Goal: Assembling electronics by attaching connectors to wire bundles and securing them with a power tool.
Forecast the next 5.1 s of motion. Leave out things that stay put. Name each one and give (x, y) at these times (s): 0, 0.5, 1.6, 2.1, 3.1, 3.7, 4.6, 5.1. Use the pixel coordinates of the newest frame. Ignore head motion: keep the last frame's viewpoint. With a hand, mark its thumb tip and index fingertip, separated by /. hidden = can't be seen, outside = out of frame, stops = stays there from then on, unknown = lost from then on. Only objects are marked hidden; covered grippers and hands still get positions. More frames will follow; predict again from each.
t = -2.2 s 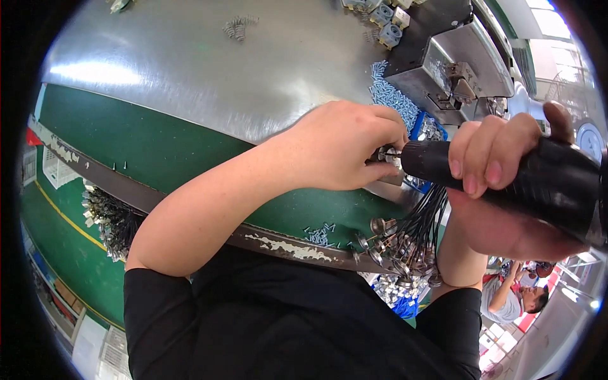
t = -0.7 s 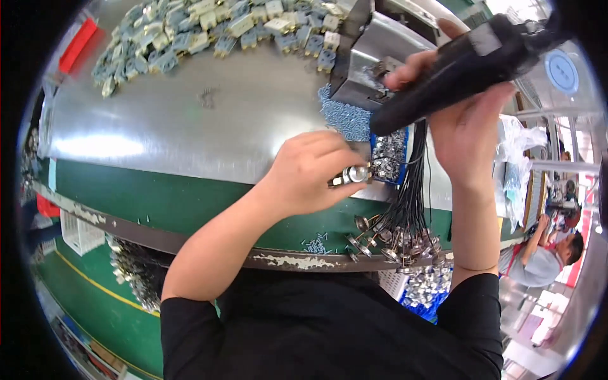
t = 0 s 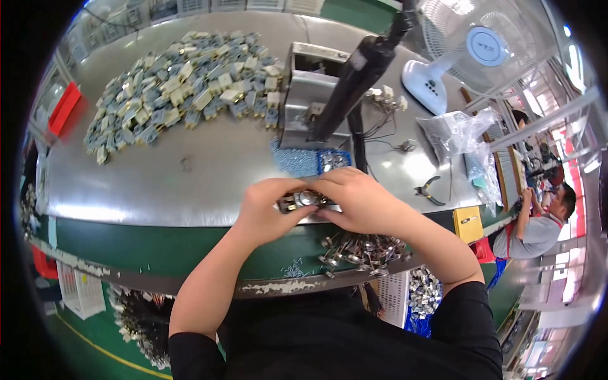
round metal capsule with black lead: hidden hidden (403, 235) (411, 247) (265, 190) (279, 192) (300, 192) (314, 209)
left hand: (311, 210)/(307, 189) (301, 200)/(283, 175) (320, 238)/(310, 219) (318, 234)/(311, 220) (283, 192)/(274, 188) (276, 196)/(273, 199) (298, 203)/(305, 187) (319, 221)/(317, 213)
right hand: (323, 216)/(313, 190) (312, 204)/(309, 182) (366, 162)/(374, 164) (380, 143)/(381, 156) (296, 189)/(296, 174) (305, 199)/(296, 188) (312, 195)/(316, 186) (313, 205)/(326, 193)

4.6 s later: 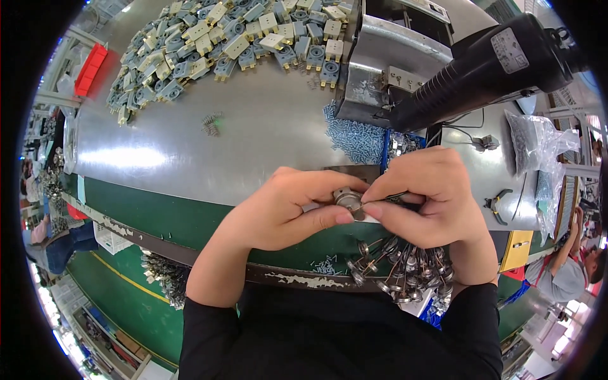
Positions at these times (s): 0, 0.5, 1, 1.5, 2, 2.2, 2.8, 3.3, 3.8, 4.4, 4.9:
round metal capsule with black lead: (349, 201) (362, 227) (371, 184) (353, 158) (384, 160) (461, 189) (411, 163) (414, 131) (450, 129) (457, 137) (466, 145)
gray and cream switch block: hidden hidden hidden hidden hidden hidden (176, 98) (186, 186) (163, 303) (228, 352) (352, 182)
left hand: (343, 213)/(358, 189) (365, 240)/(365, 230) (349, 182)/(367, 179) (352, 167)/(350, 153) (324, 189)/(318, 146) (182, 132)/(169, 115) (185, 101)/(171, 91) (182, 178)/(183, 157) (173, 298)/(143, 256) (271, 329)/(212, 313) (368, 189)/(364, 166)
right hand: (364, 215)/(372, 203) (362, 227)/(384, 209) (393, 196)/(366, 173) (385, 183)/(362, 145) (395, 190)/(387, 163) (414, 179)/(417, 162) (415, 166)/(420, 160) (411, 148)/(419, 143) (425, 140)/(433, 139) (425, 148)/(433, 145) (425, 153)/(434, 152)

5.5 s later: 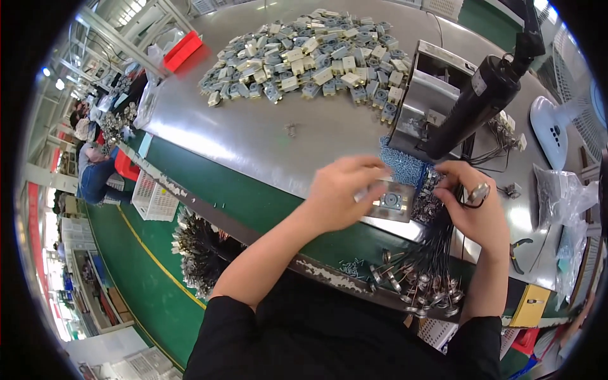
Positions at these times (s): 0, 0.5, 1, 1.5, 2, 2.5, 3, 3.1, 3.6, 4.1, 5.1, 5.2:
round metal capsule with black lead: (479, 194) (500, 198) (489, 187) (464, 188) (452, 193) (444, 199) (392, 183) (392, 184) (391, 200) (395, 203) (392, 195) (391, 196)
left hand: (379, 186)/(385, 171) (376, 126)/(377, 121) (370, 137)/(373, 140) (402, 206)/(401, 192) (397, 207)/(394, 191) (398, 218)/(397, 199) (398, 199)/(404, 171) (395, 198)/(402, 171) (389, 212)/(393, 190) stops
right hand: (439, 190)/(443, 179) (450, 193)/(446, 186) (448, 188)/(446, 184) (449, 194)/(447, 191) (445, 205)/(449, 206) (450, 206)/(452, 208) (412, 197)/(412, 189) (413, 196)/(412, 187) (416, 204)/(415, 197) (414, 208)/(413, 202) (417, 197)/(413, 192) (418, 197)/(413, 192)

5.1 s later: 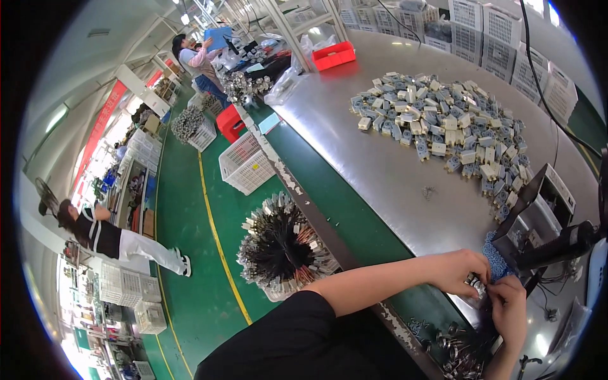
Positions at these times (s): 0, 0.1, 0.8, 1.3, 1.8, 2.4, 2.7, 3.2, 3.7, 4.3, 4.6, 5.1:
black electric screwdriver: (561, 245) (561, 245) (561, 245) (561, 245) (561, 245) (573, 233) (583, 234) (582, 232) (575, 237) (533, 284) (531, 284) (522, 291)
gray and cream switch block: (473, 282) (472, 281) (468, 280) (467, 287) (464, 289) (465, 289) (464, 291) (463, 291) (463, 292) (471, 290) stops
right hand: (493, 293)/(492, 288) (493, 294)/(492, 288) (492, 288)/(496, 281) (489, 290)/(491, 273) (494, 289)/(500, 276) unknown

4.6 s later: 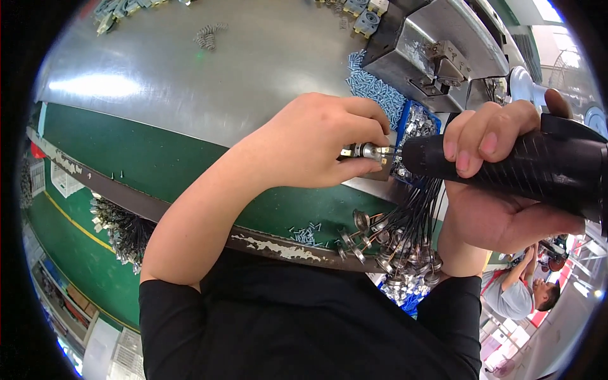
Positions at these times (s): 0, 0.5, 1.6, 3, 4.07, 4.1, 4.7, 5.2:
black electric screwdriver: (513, 163) (502, 181) (554, 83) (515, 135) (542, 110) (543, 107) (541, 87) (541, 87)
round metal capsule with black lead: (370, 150) (364, 147) (360, 150) (370, 149) (370, 149) (371, 149) (370, 167) (380, 166)
gray and cream switch block: (360, 151) (354, 149) (349, 149) (362, 150) (359, 150) (359, 150) (359, 167) (365, 165)
left hand: (373, 166)/(378, 146) (369, 164)/(374, 142) (358, 167)/(375, 144) (374, 167)/(377, 141) (370, 167)/(383, 138) (369, 166)/(384, 136) (368, 180)/(378, 162) (376, 181)/(389, 155)
right hand: (565, 279)/(553, 91) (536, 294)/(545, 133) unknown

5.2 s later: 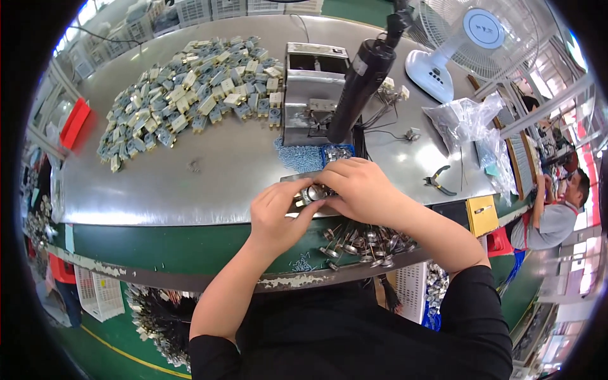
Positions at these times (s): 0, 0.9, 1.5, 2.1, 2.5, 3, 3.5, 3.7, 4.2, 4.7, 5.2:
round metal capsule with black lead: hidden hidden (397, 231) (418, 231) (400, 176) (259, 194) (271, 175) (292, 173) (307, 195) (302, 198) (303, 181)
left hand: (320, 203)/(310, 182) (360, 260)/(356, 238) (358, 262)/(353, 242) (346, 249)/(343, 231) (358, 236)/(347, 169) (277, 193)/(270, 184) (286, 186)/(282, 162) (296, 181)/(300, 162) (307, 210)/(313, 183) (318, 230)/(299, 193) (294, 183)/(296, 171)
right hand: (326, 206)/(317, 180) (397, 66)/(409, 69) (362, 154)/(371, 158) (408, 179)/(397, 161) (393, 145)/(363, 132) (297, 194)/(293, 178) (314, 180)/(310, 169) (323, 176)/(318, 168) (328, 196)/(328, 180) (320, 190)/(324, 180) (321, 181)/(312, 163)

